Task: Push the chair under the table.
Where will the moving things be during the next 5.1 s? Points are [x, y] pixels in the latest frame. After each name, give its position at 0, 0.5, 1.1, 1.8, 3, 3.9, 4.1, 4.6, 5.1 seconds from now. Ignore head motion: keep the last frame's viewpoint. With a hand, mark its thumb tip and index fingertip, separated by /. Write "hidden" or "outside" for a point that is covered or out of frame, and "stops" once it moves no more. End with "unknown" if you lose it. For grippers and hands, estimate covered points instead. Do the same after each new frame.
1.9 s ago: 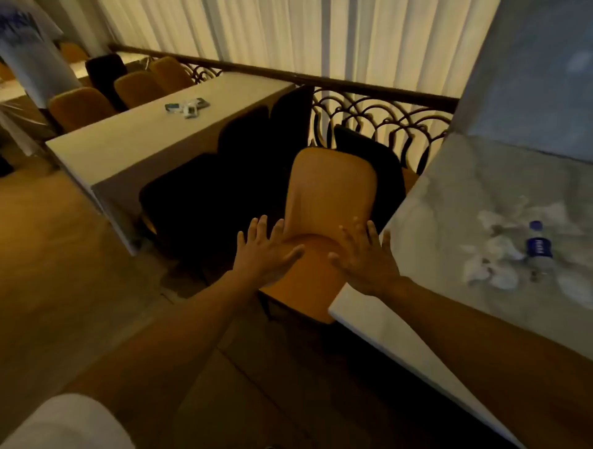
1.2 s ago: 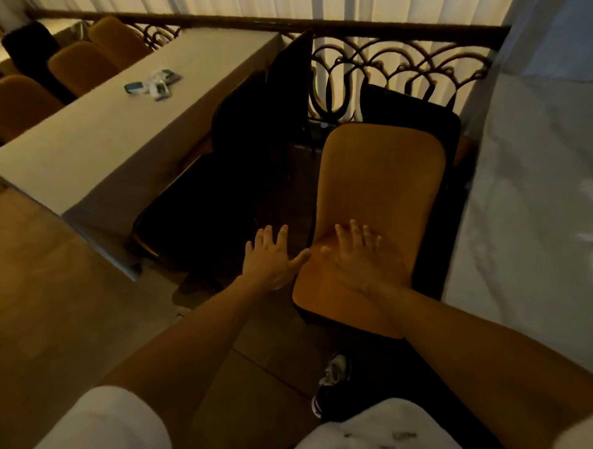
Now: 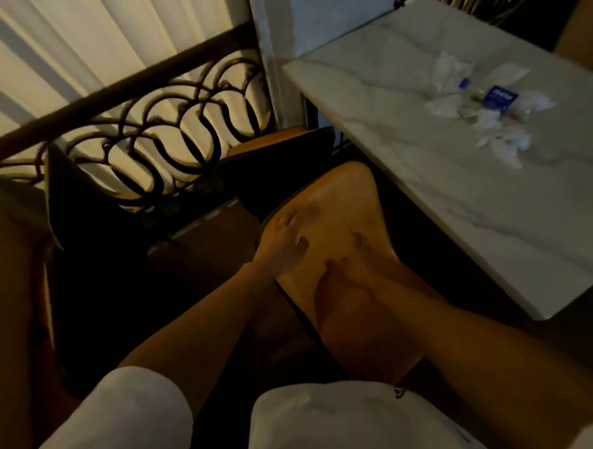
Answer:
orange chair with black back: [338, 255] [338, 255] [350, 262] [355, 280] [334, 258] [359, 256] [366, 253] [389, 244] [410, 250]
left hand: [305, 235]/[304, 207] [312, 199]/[322, 195] [314, 197]/[321, 202] [323, 182]/[341, 201] [267, 204]/[271, 205] [288, 236]/[309, 234] [301, 233]/[321, 234] [337, 223]/[358, 221] [372, 213]/[394, 211]
right hand: [323, 257]/[351, 226] [311, 229]/[343, 218] [290, 226]/[319, 215] [277, 215]/[312, 220] [252, 261]/[243, 247] [324, 301]/[333, 276] [343, 303]/[348, 279] [385, 285]/[392, 258] [429, 273]/[430, 249]

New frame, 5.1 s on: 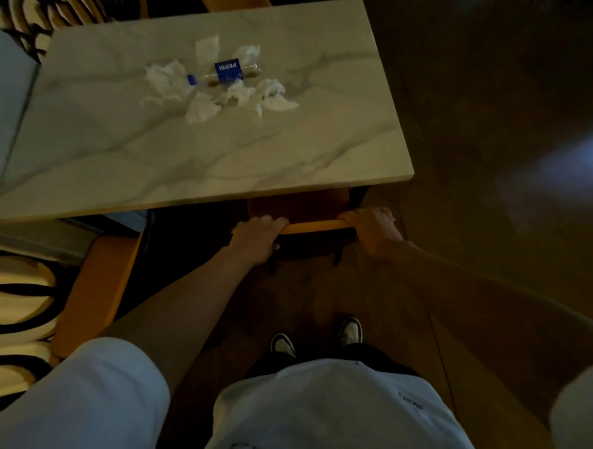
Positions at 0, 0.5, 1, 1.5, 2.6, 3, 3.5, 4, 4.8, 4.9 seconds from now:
orange chair with black back: [309, 224] [309, 212] [307, 204] [304, 203] hidden hidden hidden hidden [300, 209] [300, 209]
orange chair with black back: [107, 287] [107, 287] [107, 287] [107, 287] [115, 299] [122, 299] [126, 302] [150, 303] [176, 293] [173, 292]
left hand: [275, 245]/[285, 224] [275, 224]/[284, 202] [272, 212]/[282, 191] [273, 219]/[268, 189] [139, 351]/[98, 336] [136, 344]/[112, 327] [115, 352]/[109, 329] [142, 372]/[133, 353] [141, 376]/[138, 342] [136, 375]/[135, 342]
right hand: [359, 235]/[338, 219] [357, 207]/[336, 196] [355, 200]/[335, 184] [345, 207]/[335, 180] [148, 301]/[105, 268] [159, 286]/[121, 266] [156, 268]/[150, 267] [186, 298]/[179, 297] [204, 318]/[201, 313] [201, 319]/[199, 313]

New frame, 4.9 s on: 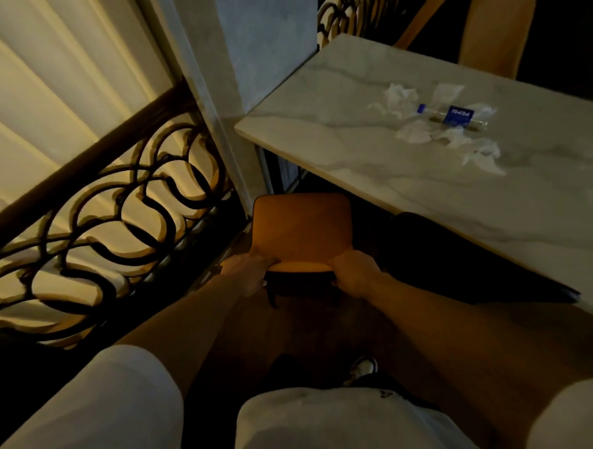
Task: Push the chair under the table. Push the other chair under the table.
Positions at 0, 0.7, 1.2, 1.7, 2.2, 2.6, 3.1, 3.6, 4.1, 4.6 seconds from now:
orange chair with black back: [302, 248] [300, 233] [306, 219] [304, 203] [313, 199] [318, 201] [320, 195] [324, 195] [303, 175] [303, 175]
left hand: [265, 282]/[277, 260] [246, 240]/[261, 236] [254, 202]/[274, 193] [265, 175]/[284, 166] [271, 161]/[288, 155] [272, 159]/[288, 153] [270, 154]/[283, 145] [272, 160]/[287, 145] [366, 230]/[388, 223] [502, 343]/[521, 334]
right hand: [333, 280]/[333, 274] [305, 262]/[308, 255] [304, 223]/[305, 215] [316, 189]/[315, 182] [317, 175]/[319, 166] [316, 178]/[320, 168] [309, 173]/[320, 163] [306, 178]/[326, 160] [377, 258]/[409, 253] [534, 407]/[572, 416]

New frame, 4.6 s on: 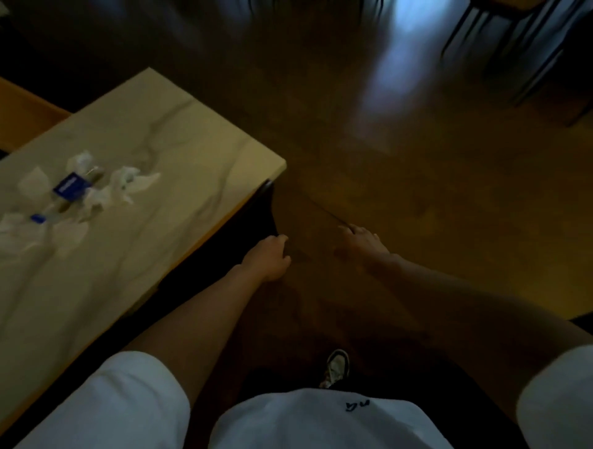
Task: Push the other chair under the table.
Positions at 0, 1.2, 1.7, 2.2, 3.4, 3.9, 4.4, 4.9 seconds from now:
left hand: [292, 251]/[288, 232] [303, 69]/[295, 69] [251, 43]/[243, 49] [194, 17]/[188, 24] [63, 22]/[56, 28] outside outside outside
right hand: [335, 246]/[342, 223] [328, 67]/[325, 64] [270, 33]/[268, 35] [203, 3]/[199, 5] [56, 1]/[49, 7] outside outside outside

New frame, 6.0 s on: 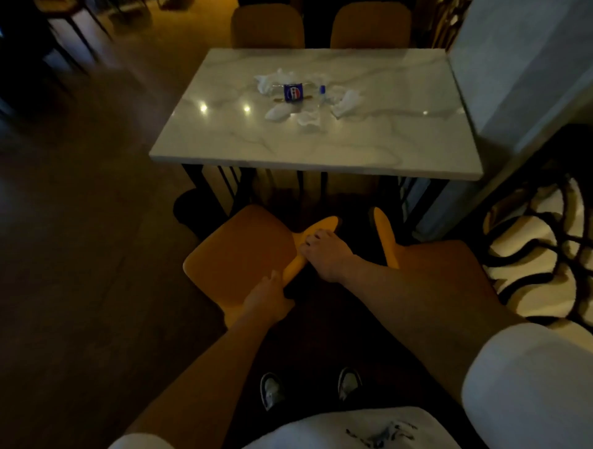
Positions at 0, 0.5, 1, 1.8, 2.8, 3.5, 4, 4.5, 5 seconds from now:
orange chair with black back: [261, 261] [260, 265] [271, 267] [259, 267] [227, 249] [217, 246] [220, 234] [225, 218] [229, 202]
left hand: [293, 300]/[279, 280] [266, 310]/[265, 295] [269, 318]/[272, 301] [224, 314]/[236, 297] [162, 272]/[173, 260] [164, 278]/[170, 256] [165, 253]/[170, 239] [177, 232]/[182, 218] [186, 209]/[192, 194]
right hand: [316, 264]/[303, 249] [315, 250]/[285, 245] [325, 265]/[321, 272] [292, 286]/[287, 291] [214, 272]/[217, 267] [212, 278]/[219, 265] [213, 259]/[220, 247] [222, 236]/[229, 225] [232, 208]/[235, 200]

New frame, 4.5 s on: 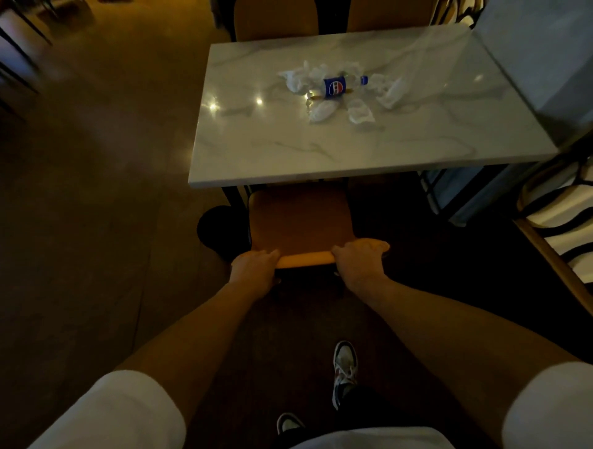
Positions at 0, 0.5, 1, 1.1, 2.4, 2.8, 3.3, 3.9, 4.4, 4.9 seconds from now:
orange chair with black back: [304, 243] [302, 223] [297, 212] [296, 209] [285, 193] stops
left hand: [278, 275]/[279, 257] [278, 245]/[278, 225] [272, 222]/[273, 203] [272, 217]/[272, 199] [263, 194]/[264, 177] [260, 191]/[260, 174] [259, 188]/[255, 172] [273, 196]/[263, 173] [354, 214]/[347, 188] [512, 255]/[519, 225]
right hand: [341, 271]/[342, 257] [338, 236]/[336, 224] [329, 215]/[326, 205] [327, 211]/[325, 200] [313, 184]/[309, 174] [312, 180]/[308, 173] [311, 175]/[307, 168] [320, 184]/[330, 157] [409, 216]/[431, 194] outside

